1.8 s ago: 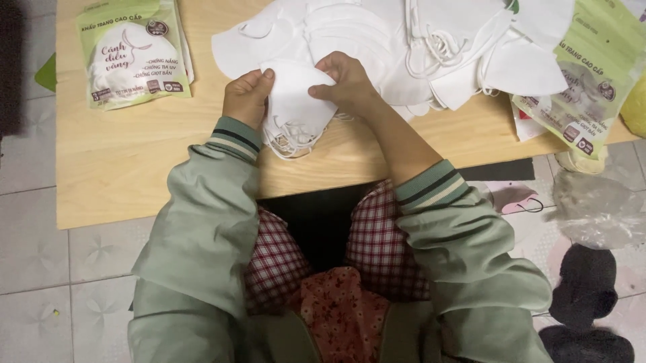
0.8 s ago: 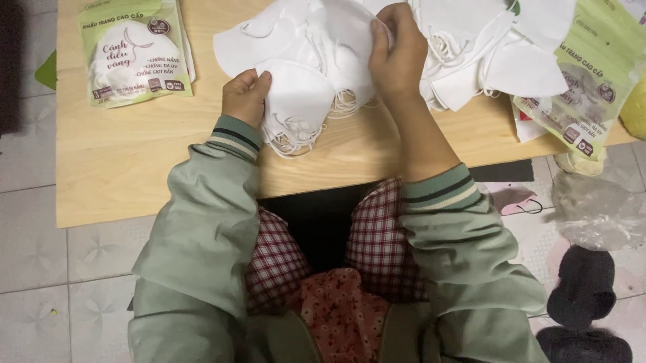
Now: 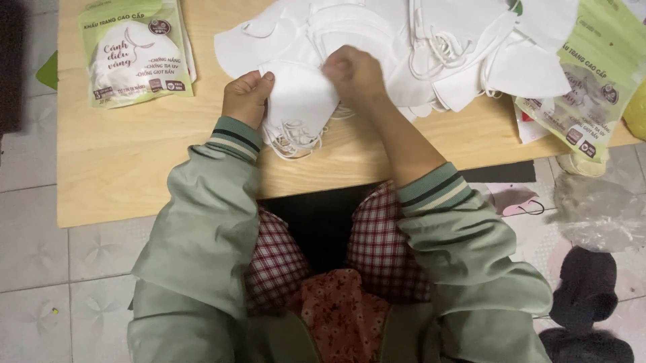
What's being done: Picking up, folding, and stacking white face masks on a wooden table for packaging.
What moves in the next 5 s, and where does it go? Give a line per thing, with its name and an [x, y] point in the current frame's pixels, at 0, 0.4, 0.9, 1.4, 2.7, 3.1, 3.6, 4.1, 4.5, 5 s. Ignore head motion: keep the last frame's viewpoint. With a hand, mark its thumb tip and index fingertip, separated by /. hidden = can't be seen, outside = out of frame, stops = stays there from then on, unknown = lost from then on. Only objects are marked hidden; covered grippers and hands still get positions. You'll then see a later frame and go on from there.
stack of white face masks: [298, 106] [299, 105] [299, 103] [290, 105] [315, 109] [284, 87] [287, 88] [309, 85] [305, 96] [303, 100]
white face mask: hidden [346, 58] [353, 56] [326, 61] [316, 101] hidden hidden hidden hidden hidden
left hand: [268, 77]/[271, 75] [268, 75]/[272, 73] [269, 76]/[271, 72] [263, 74]/[266, 71] [297, 84]/[296, 74] [254, 74]/[252, 61] [253, 65]/[251, 59] [280, 78]/[280, 69] [278, 79]/[276, 73] [278, 92]/[278, 87]
right hand: [328, 72]/[329, 68] [372, 60]/[374, 40] [379, 49]/[379, 42] [356, 53]/[357, 33] [333, 81]/[341, 68] [340, 106]/[341, 100] [352, 110]/[349, 106] [352, 105]/[350, 101] [357, 106]/[355, 100] [359, 110]/[355, 106]

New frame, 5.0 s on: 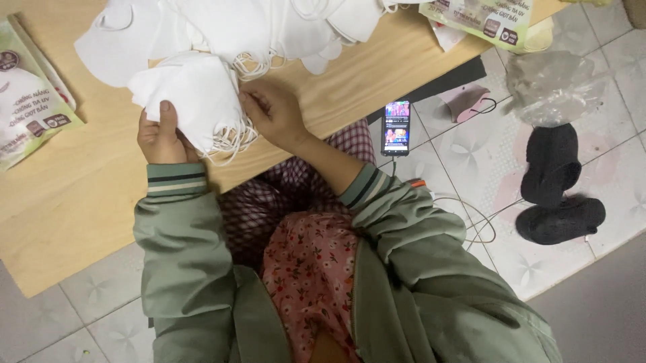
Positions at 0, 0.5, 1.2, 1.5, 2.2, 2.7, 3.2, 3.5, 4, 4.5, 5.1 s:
stack of white face masks: [194, 101] [198, 103] [201, 107] [210, 102] [199, 114] [199, 104] [198, 110] [198, 103] [198, 101] [197, 100] [193, 112]
white face mask: hidden hidden [209, 16] [206, 0] [215, 64] [223, 125] [220, 93] [217, 121] [207, 107] [205, 105] hidden
white face mask: hidden hidden hidden hidden hidden hidden hidden hidden hidden outside [198, 82]
left hand: [161, 104]/[161, 97] [167, 109]/[164, 102] [180, 113]/[146, 95] [187, 104]/[181, 92] [155, 116]/[163, 108] [160, 118]/[187, 125] [161, 114]/[176, 112] [146, 107]/[173, 100] [166, 102]/[164, 96] [168, 100]/[169, 98] [166, 108]/[158, 95]
right hand: [246, 93]/[239, 90] [245, 72]/[242, 65] [228, 13]/outside [231, 8]/outside [235, 84]/[236, 60] [225, 98]/[218, 87] [234, 72]/[234, 63] [220, 96]/[217, 86] [240, 54]/[237, 48] [242, 11]/outside [215, 85]/[211, 53]

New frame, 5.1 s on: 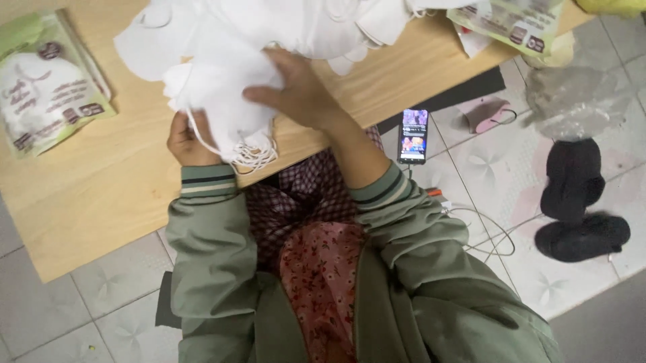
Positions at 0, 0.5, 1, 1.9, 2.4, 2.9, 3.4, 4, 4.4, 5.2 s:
stack of white face masks: [222, 116] [222, 105] [231, 106] [223, 104] [235, 106] [234, 107] [234, 109] [223, 105] [230, 105] [231, 105]
white face mask: [230, 89] [230, 111] [239, 112] hidden hidden hidden hidden hidden hidden hidden
white face mask: hidden hidden [247, 18] [232, 111] [248, 110] [245, 111] [245, 112] hidden hidden hidden
white face mask: hidden hidden hidden hidden hidden [246, 23] [254, 23] [235, 111] [241, 112] [240, 112]
left hand: [198, 112]/[192, 100] [207, 112]/[193, 104] [215, 112]/[208, 102] [204, 111]/[203, 106] [214, 115]/[204, 113] [215, 117]/[200, 99] [213, 114]/[211, 106] [204, 109]/[207, 107] stops
right hand: [246, 92]/[244, 62] [234, 91]/[235, 68] [263, 13]/outside [243, 123]/[246, 85] [269, 47]/[266, 24] [271, 17]/outside [279, 1]/outside [255, 97]/[254, 91] [256, 44]/outside [258, 21]/outside

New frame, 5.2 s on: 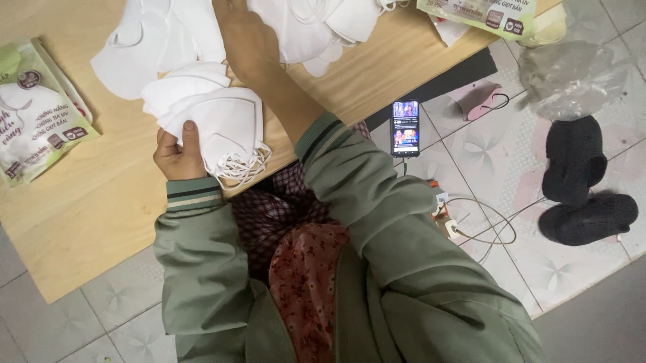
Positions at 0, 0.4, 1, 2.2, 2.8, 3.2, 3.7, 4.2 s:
stack of white face masks: [212, 117] [212, 116] [213, 115] [200, 127] [200, 122] [198, 124] [192, 129] [202, 121]
white face mask: hidden [220, 28] [218, 27] [209, 76] [218, 119] [217, 120] hidden hidden
white face mask: hidden hidden hidden hidden [203, 28] [204, 37] [207, 96] [224, 117]
left hand: [189, 125]/[187, 118] [189, 124]/[186, 117] [189, 123]/[188, 118] [183, 122]/[183, 115] [190, 126]/[190, 122] [187, 125]/[184, 121] [161, 131]/[185, 116] [192, 124]/[190, 121]
right hand: [231, 28]/outside [249, 43]/[243, 38] [245, 42]/[234, 33] [231, 74]/[222, 54] [225, 37]/[219, 6] [225, 16]/[220, 6] [229, 69]/[225, 68] [266, 39]/outside

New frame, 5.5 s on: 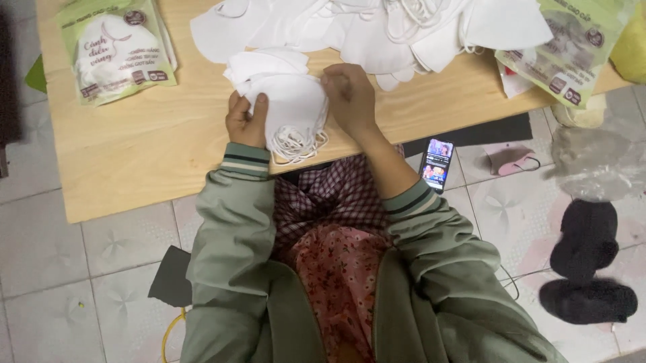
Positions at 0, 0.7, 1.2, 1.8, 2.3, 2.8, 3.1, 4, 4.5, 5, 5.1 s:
stack of white face masks: [283, 101] [306, 77] [324, 48] [310, 38] stops
small stack of white masks: hidden [241, 103] [262, 116] [272, 110] [272, 122] [279, 107] [285, 109] [268, 107] [285, 110] [284, 111] [283, 119]
white face mask: hidden hidden hidden [325, 47] [293, 98] [280, 103] [286, 105] hidden hidden hidden hidden
white face mask: hidden hidden hidden hidden hidden [325, 50] [328, 49] [269, 100] [286, 105] [284, 105] hidden
white face mask: hidden hidden hidden hidden hidden hidden hidden [329, 49] [331, 51] [329, 42] [305, 63]
left hand: [263, 100]/[263, 92] [205, 110]/[207, 95] [232, 111]/[233, 99] [244, 108]/[242, 100] [237, 108]/[249, 102] [257, 104]/[231, 81] [261, 109]/[251, 89] [243, 102]/[247, 100] [268, 110]/[249, 90] [250, 104]/[261, 97] [237, 105]/[260, 98]
right hand: [324, 84]/[328, 76] [283, 106]/[314, 50] [323, 80]/[347, 28] [347, 53]/[357, 43] [323, 87]/[331, 74] [347, 66]/[355, 57] [339, 72]/[371, 38] [291, 104]/[298, 98] [349, 66]/[375, 42] [354, 61]/[357, 59] [337, 74]/[346, 83]

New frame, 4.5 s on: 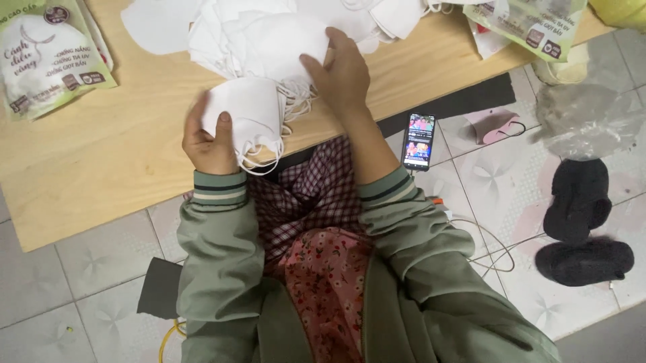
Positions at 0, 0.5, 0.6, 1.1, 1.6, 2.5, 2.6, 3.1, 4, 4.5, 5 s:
small stack of white masks: [245, 113] [243, 114] [243, 122] [234, 115] [244, 115] [245, 114] [245, 114] [237, 129] [247, 115] [244, 128] [246, 117]
white face mask: [286, 44] [274, 37] [254, 63] [234, 109] [243, 109] [245, 108] [245, 108] hidden hidden hidden hidden
white face mask: hidden hidden hidden [273, 42] [279, 42] [279, 43] [278, 42] [253, 65] [247, 109] hidden hidden
white face mask: hidden hidden hidden hidden hidden hidden hidden hidden [283, 46] [252, 71] [244, 111]
left hand: [226, 115]/[203, 96] [204, 111]/[217, 102] [189, 114]/[216, 104] [211, 115]/[184, 96] [220, 115]/[209, 98] [216, 115]/[210, 98] [215, 115]/[209, 99] [166, 120]/[209, 95] [222, 113]/[212, 97] [178, 117]/[212, 104] [223, 113]/[182, 91]
right hand: [307, 58]/[331, 29] [305, 54]/[308, 52] [291, 70]/[302, 78] [277, 84]/[280, 70] [296, 61]/[318, 25] [316, 41]/[316, 24] [320, 39]/[319, 22] [301, 60]/[299, 51] [303, 55]/[321, 23] [287, 77]/[302, 88] [303, 59]/[307, 50]

